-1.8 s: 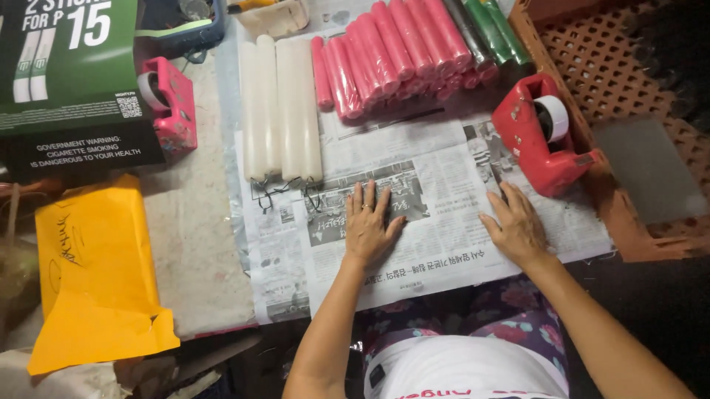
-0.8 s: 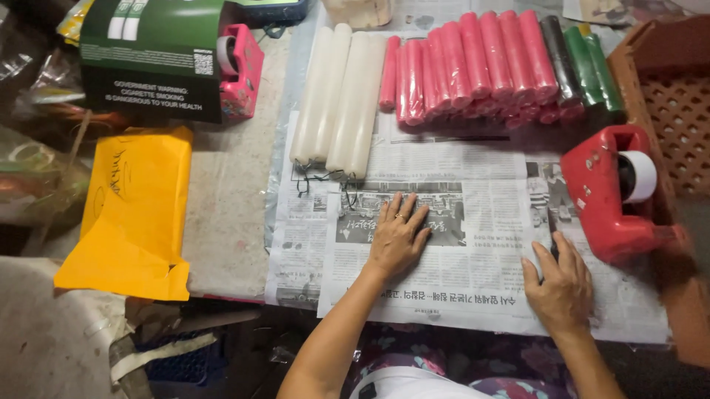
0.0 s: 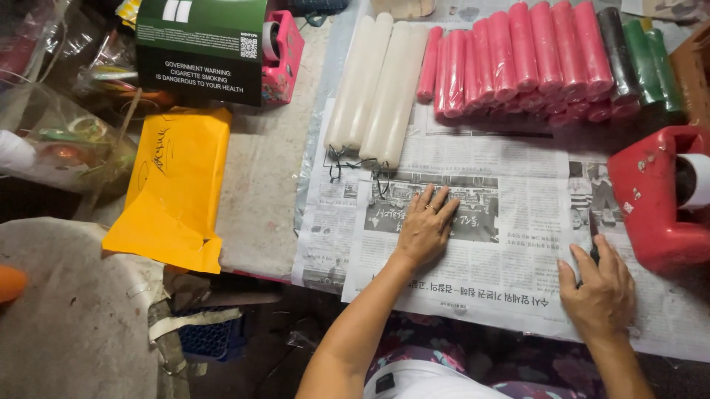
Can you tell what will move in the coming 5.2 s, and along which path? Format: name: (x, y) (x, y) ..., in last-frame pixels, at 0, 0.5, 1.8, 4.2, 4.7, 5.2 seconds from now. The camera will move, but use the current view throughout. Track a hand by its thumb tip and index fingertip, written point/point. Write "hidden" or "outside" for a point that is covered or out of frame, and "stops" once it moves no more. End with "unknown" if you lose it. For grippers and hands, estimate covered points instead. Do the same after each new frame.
left hand: (453, 219)/(459, 198) (445, 219)/(455, 198) (510, 208)/(497, 178) (502, 200)/(495, 176) stops
right hand: (564, 266)/(573, 248) (565, 285)/(605, 249) outside unknown

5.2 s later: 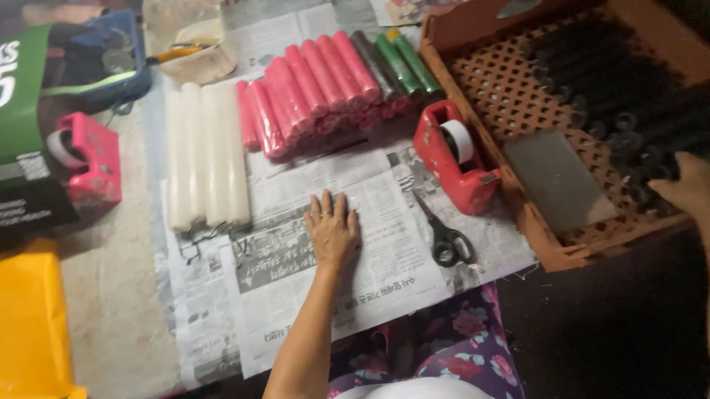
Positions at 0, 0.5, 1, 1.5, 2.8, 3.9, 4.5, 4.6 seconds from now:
yellow padded envelope: (28, 327) (28, 327) (28, 327) (28, 327) (28, 327) (28, 327) outside (1, 351)
left hand: (354, 213)/(342, 193) (356, 213)/(344, 194) (357, 213)/(345, 193) (356, 213)/(344, 193) (363, 315)/(368, 302) (275, 352)/(327, 296) (42, 381)/outside (44, 383)/outside
right hand: (648, 180)/(661, 161) (649, 179)/(677, 157) (653, 183)/(674, 176) (652, 181)/(678, 159) (418, 236)/(415, 207) (355, 324)/(344, 315) (393, 254)/(389, 229) (393, 255)/(390, 229)

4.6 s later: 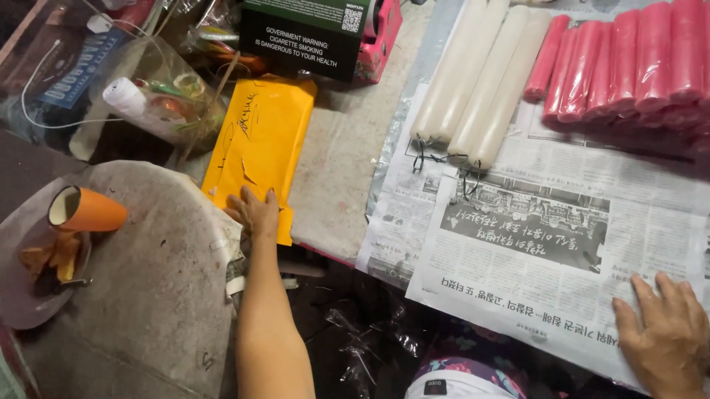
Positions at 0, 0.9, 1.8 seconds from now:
left hand: (268, 192)/(243, 188) (493, 184)/(491, 137) (351, 180)/(324, 153)

